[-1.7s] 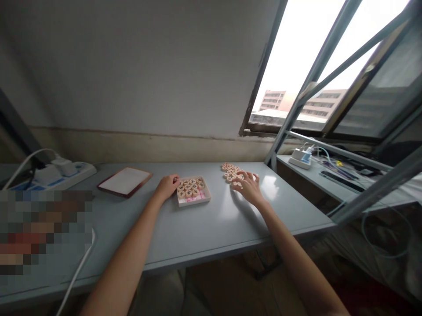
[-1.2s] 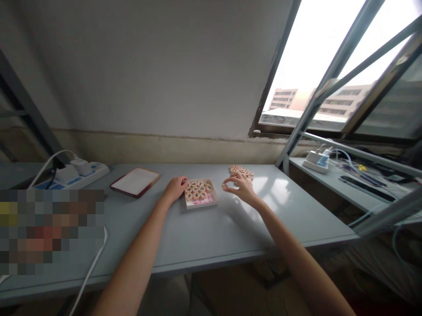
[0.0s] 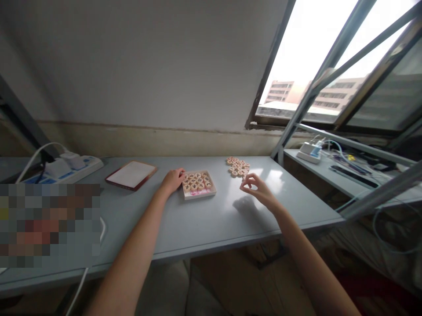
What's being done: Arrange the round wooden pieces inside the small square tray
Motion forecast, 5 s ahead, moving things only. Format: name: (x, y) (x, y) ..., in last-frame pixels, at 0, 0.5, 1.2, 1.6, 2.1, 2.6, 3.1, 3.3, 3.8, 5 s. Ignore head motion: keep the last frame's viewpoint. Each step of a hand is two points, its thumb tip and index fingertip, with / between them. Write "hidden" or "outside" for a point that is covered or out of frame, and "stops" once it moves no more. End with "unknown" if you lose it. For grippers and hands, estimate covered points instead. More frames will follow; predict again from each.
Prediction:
round wooden chess piece: hidden hidden hidden (232, 178) (221, 173) (193, 190) (188, 193) stops
round wooden chess piece: hidden hidden hidden hidden hidden hidden hidden (230, 173) (220, 176) (201, 189)
right hand: (243, 187)/(246, 181) (254, 218)/(249, 221) (237, 179)/(233, 172) (234, 180)/(231, 179) (222, 175)/(220, 172) (194, 190)/(195, 188) (210, 175)/(209, 175) (231, 171)/(229, 164) (219, 174)/(221, 173) (200, 186)/(201, 187)

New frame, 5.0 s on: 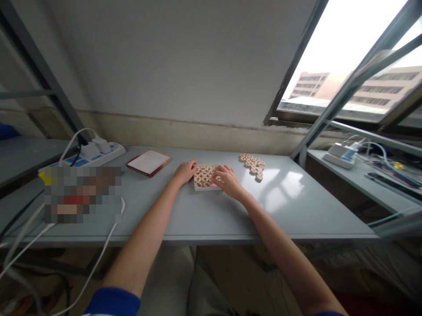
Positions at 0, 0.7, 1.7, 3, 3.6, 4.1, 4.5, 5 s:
round wooden chess piece: hidden (248, 165) (218, 177) (213, 184) stops
round wooden chess piece: hidden hidden hidden (247, 178) (222, 180) (221, 183) stops
right hand: (211, 179)/(211, 180) (248, 167)/(249, 160) (219, 181)/(217, 175) (244, 176)/(248, 176) (223, 184)/(222, 179) (223, 182)/(222, 181) (221, 179)/(220, 178) (220, 177)/(217, 169)

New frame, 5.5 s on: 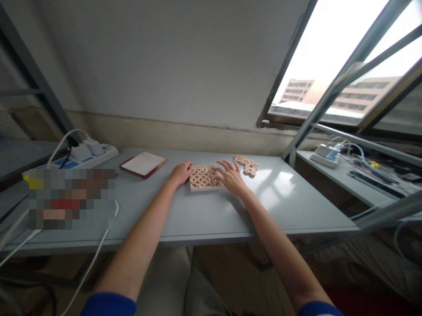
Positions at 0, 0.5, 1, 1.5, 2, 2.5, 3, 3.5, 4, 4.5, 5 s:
round wooden chess piece: hidden hidden (243, 171) (231, 167) (204, 170) (201, 173) stops
round wooden chess piece: hidden hidden hidden hidden hidden (243, 168) (232, 166) (224, 164) (210, 169) stops
left hand: (191, 168)/(193, 167) (191, 168)/(193, 167) (194, 169)/(196, 167) (200, 165)/(201, 171) (202, 169)/(202, 171) stops
right hand: (216, 176)/(213, 169) (218, 173)/(215, 168) (245, 171)/(245, 169) (229, 168)/(230, 168) (209, 173)/(205, 167) (242, 169)/(245, 164) (232, 169)/(230, 162) (224, 166)/(222, 163) (210, 175)/(208, 168) (212, 175)/(211, 169) (214, 174)/(211, 170)

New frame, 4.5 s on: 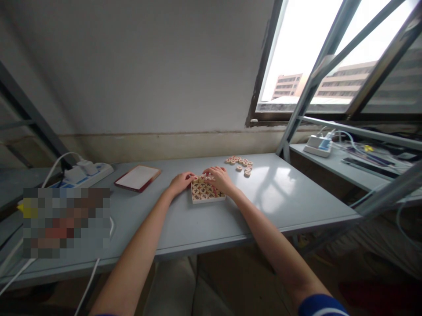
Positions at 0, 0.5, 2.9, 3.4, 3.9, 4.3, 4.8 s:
round wooden chess piece: (239, 169) (239, 169) (214, 172) (209, 175) stops
left hand: (196, 177)/(196, 178) (196, 177)/(196, 178) (193, 179)/(192, 174) (195, 190)/(190, 200) (193, 190)/(188, 200) (194, 189)/(189, 199) (194, 182)/(191, 190)
right hand: (206, 180)/(204, 174) (208, 179)/(204, 176) (213, 173)/(213, 167) (212, 175)/(210, 172) (213, 175)/(210, 170) (220, 167)/(217, 164) (242, 173)/(239, 172)

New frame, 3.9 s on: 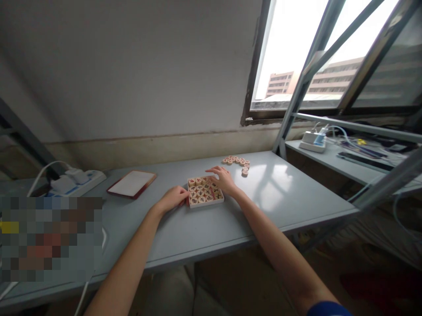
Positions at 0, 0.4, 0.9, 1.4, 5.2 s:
round wooden chess piece: hidden hidden (237, 171) (211, 167) (203, 162)
left hand: (190, 194)/(186, 205) (191, 193)/(186, 203) (191, 185)/(189, 193) stops
right hand: (210, 177)/(206, 172) (217, 168)/(214, 165) (239, 173)/(236, 172) (214, 172)/(213, 169) (255, 128)/(256, 124)

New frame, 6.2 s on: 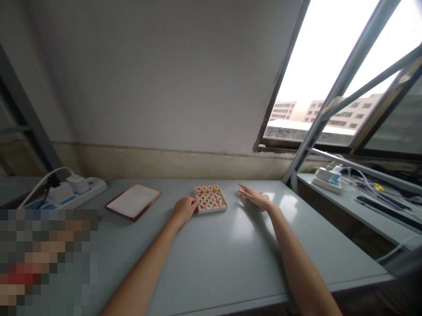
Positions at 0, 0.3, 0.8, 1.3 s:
round wooden chess piece: (238, 192) (237, 193) (206, 191) (205, 196)
right hand: (242, 192)/(238, 186) (240, 195)/(237, 192) (206, 196)/(206, 188) (207, 196)/(207, 194)

